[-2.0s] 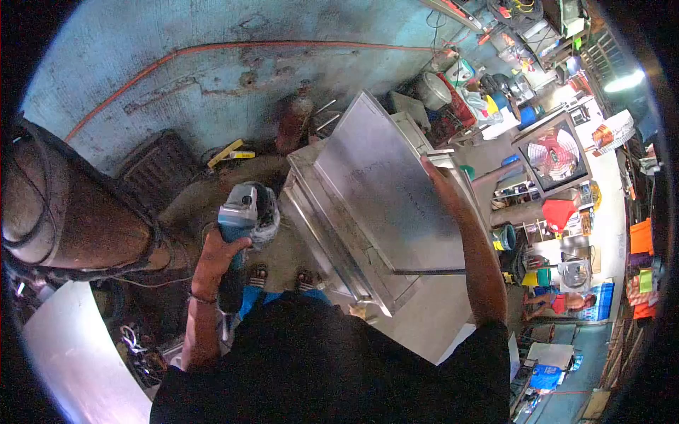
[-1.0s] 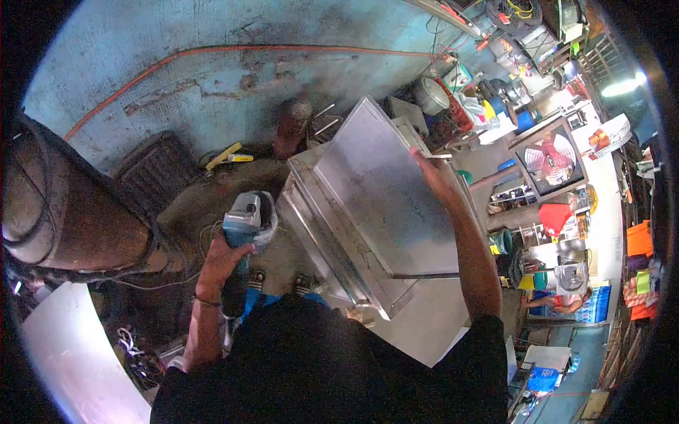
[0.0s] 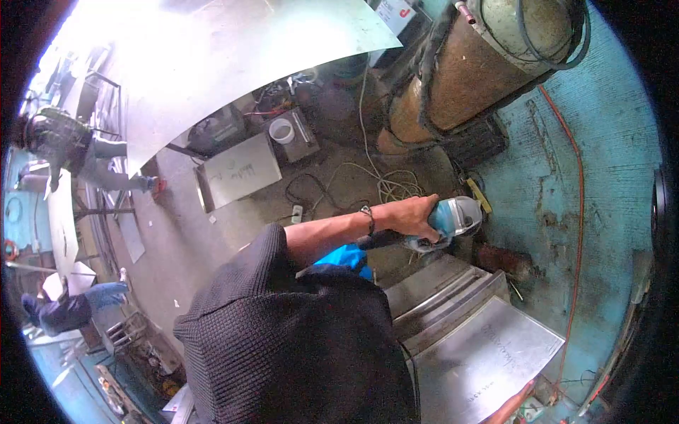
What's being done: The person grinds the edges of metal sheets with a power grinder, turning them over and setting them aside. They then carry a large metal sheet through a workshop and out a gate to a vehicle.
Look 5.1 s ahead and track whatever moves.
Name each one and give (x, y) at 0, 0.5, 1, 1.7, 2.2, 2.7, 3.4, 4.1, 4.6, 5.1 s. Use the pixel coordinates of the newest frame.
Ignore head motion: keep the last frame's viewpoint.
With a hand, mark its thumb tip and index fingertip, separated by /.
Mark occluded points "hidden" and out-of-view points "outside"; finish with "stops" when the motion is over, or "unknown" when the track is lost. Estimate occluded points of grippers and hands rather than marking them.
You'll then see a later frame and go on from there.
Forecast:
blue and silver angle grinder: (438, 218) (404, 230) (387, 219) (380, 219) (338, 210) (273, 197) (198, 206) (178, 223) (181, 217) (194, 219)
wide rimmed steel sheet: (483, 366) (474, 368) (475, 372) (473, 372) (469, 376) (451, 374) (199, 58) (220, 62) (208, 61) (200, 88)
left hand: (434, 239)/(437, 207) (398, 256)/(402, 215) (383, 244)/(382, 209) (374, 243)/(372, 212) (337, 236)/(334, 202) (275, 217)/(270, 190) (203, 215)/(201, 197) (183, 231)/(182, 222) (185, 225)/(185, 216) (194, 232)/(198, 217)
right hand: (532, 378)/(528, 378) (534, 374)/(529, 374) (519, 384)/(524, 384) (516, 386)/(526, 384) (514, 383)/(516, 380) (508, 404)/(505, 403) outside (274, 50)/(280, 61) (250, 53)/(256, 77) (316, 266)/(322, 267)

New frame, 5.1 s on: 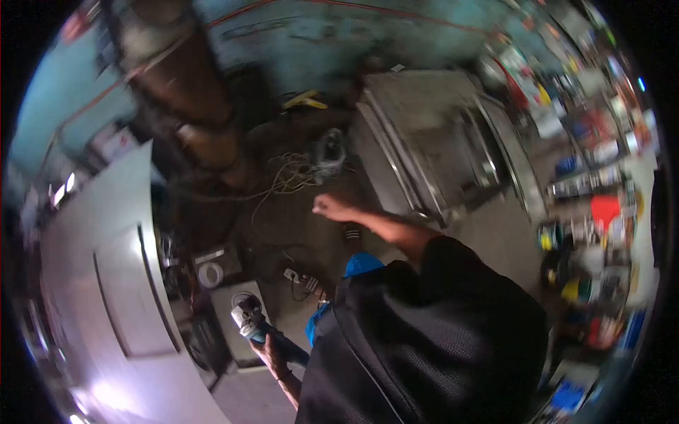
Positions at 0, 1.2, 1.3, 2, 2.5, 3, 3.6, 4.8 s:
blue and silver angle grinder: (256, 331) (311, 154) (302, 153) (324, 147) (321, 152) (338, 155) (346, 158) (331, 164)
long rimmed steel sheet: (511, 154) (523, 174) (523, 173) (526, 172) (525, 169) (525, 168) (519, 160) (515, 159)
left hand: (269, 333)/(256, 328) (312, 167)/(305, 153) (302, 167)/(298, 153) (337, 157)/(311, 148) (330, 166)/(311, 155) (347, 165)/(330, 157) (358, 171)/(342, 160) (340, 178)/(326, 166)
right hand: (314, 211)/(317, 208) (546, 233)/(547, 235) (547, 233)/(549, 235) (547, 214)/(550, 217) (529, 199)/(528, 200) (528, 189)/(529, 192) (514, 159)/(517, 164) (531, 144)/(535, 145)

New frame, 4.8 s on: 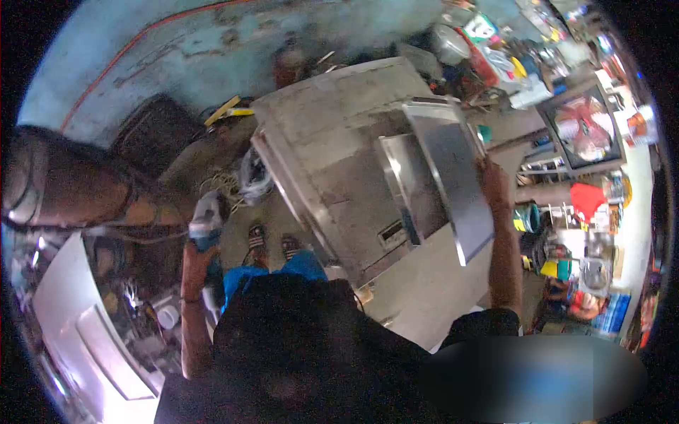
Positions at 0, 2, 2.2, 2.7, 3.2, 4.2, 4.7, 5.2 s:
blue and silver angle grinder: (205, 235) (147, 226) (146, 222) (160, 206) (173, 205) (194, 170) (221, 82) (225, 75)
long rimmed steel sheet: (456, 175) (224, 83) (227, 81) (321, 137) (364, 160) (349, 140) (327, 153) (332, 152)
left hand: (213, 251)/(202, 236) (154, 233)/(153, 223) (152, 231)/(148, 219) (160, 223)/(158, 206) (175, 221)/(170, 206) (202, 189)/(184, 163) (230, 99)/(222, 79) (234, 89)/(227, 69)
right hand: (477, 163)/(485, 161) (255, 13)/(260, 6) (260, 19)/(262, 21) (371, 134)/(367, 128) (418, 195)/(407, 188) (373, 163)/(391, 163) (338, 187)/(357, 182) (342, 184)/(360, 180)

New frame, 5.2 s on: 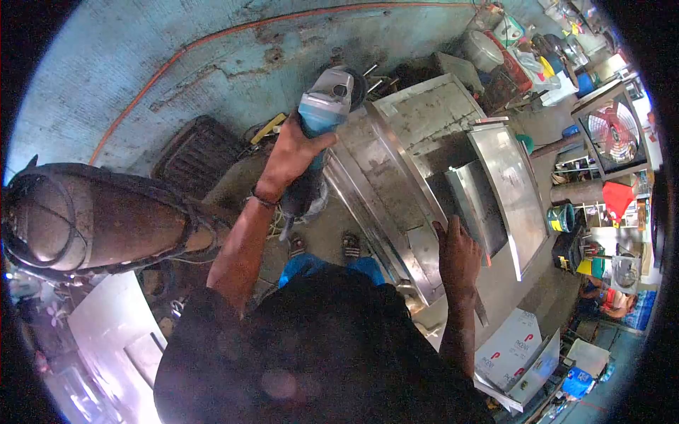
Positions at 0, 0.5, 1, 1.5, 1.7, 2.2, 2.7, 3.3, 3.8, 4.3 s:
blue and silver angle grinder: (318, 118) (319, 119) (318, 121) (329, 116) (329, 116) (333, 119) (345, 128) (363, 145) (375, 154) (386, 166)
long rimmed steel sheet: (419, 191) (422, 185) (416, 179) (419, 178) (418, 178) (421, 177) (427, 177) (430, 181) (438, 188) (434, 194)
left hand: (334, 136)/(317, 109) (335, 137)/(321, 113) (335, 142)/(318, 110) (343, 137)/(325, 105) (345, 136)/(329, 105) (345, 143)/(327, 109) (354, 151)/(331, 110) (366, 168)/(349, 122) (379, 180)/(365, 134) (391, 193)/(373, 145)
right hand: (439, 228)/(451, 222) (444, 215)/(460, 201) (427, 197)/(436, 184) (438, 182)/(439, 185) (438, 181)/(437, 184) (444, 178)/(443, 187) (450, 174)/(449, 180) (451, 175)/(446, 177) (455, 185)/(449, 189) (446, 211)/(449, 193)

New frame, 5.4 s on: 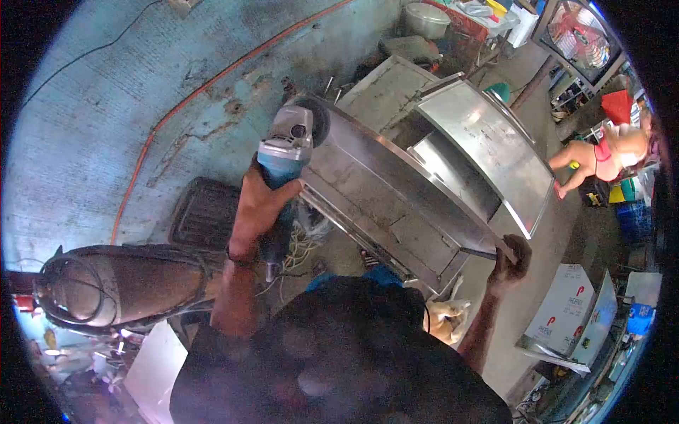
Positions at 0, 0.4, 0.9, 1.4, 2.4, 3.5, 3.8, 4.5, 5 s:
blue and silver angle grinder: (281, 163) (289, 152) (297, 152) (342, 182) (385, 217) (438, 262) (461, 289) (468, 297) (404, 279)
long rimmed steel sheet: (403, 180) (407, 188) (411, 187) (410, 190) (422, 199) (412, 191) (428, 209) (428, 205) (454, 214)
left hand: (302, 184)/(278, 154) (304, 174)/(277, 144) (312, 173)/(285, 139) (355, 207)/(331, 162) (391, 241)/(372, 198) (442, 287)/(433, 247) (458, 308)/(457, 273) (468, 315)/(465, 277) (420, 303)/(404, 257)
right hand: (496, 243)/(506, 235) (484, 242)/(491, 240) (481, 243)/(486, 244) (482, 244)/(486, 243) (478, 241)/(488, 240) (475, 237)/(482, 232) (476, 243)/(483, 237) (473, 242)/(482, 234) (490, 237)/(516, 235)

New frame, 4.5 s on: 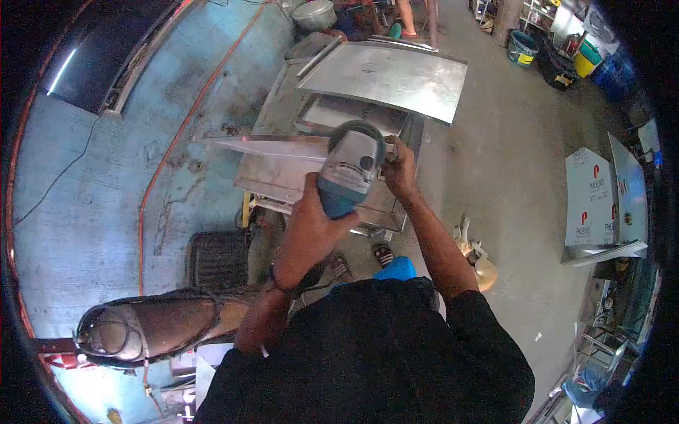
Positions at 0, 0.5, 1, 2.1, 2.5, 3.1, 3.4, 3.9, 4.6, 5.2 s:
blue and silver angle grinder: (341, 194) (256, 200) (230, 232) (218, 238) (220, 238) (225, 235) (229, 236) (228, 241) (222, 216) (225, 177)
long rimmed steel sheet: (306, 148) (311, 139) (296, 136) (271, 139) (270, 140) (270, 141) (267, 141) (265, 142) (277, 143) (301, 142)
left hand: (355, 212)/(324, 177) (280, 215)/(255, 186) (240, 242)/(224, 234) (222, 243)/(221, 241) (225, 244)/(222, 241) (230, 240)/(227, 237) (234, 244)/(232, 241) (233, 248)/(231, 246) (227, 225)/(219, 220) (237, 189)/(221, 171)
right hand: (377, 157)/(379, 145) (373, 139)/(384, 117) (372, 139)/(373, 125) (354, 129)/(337, 119) (349, 137)/(332, 119) (349, 140)/(333, 125) (320, 134)/(303, 111) (321, 136)/(300, 121) (350, 142)/(350, 99) (376, 147)/(387, 140)

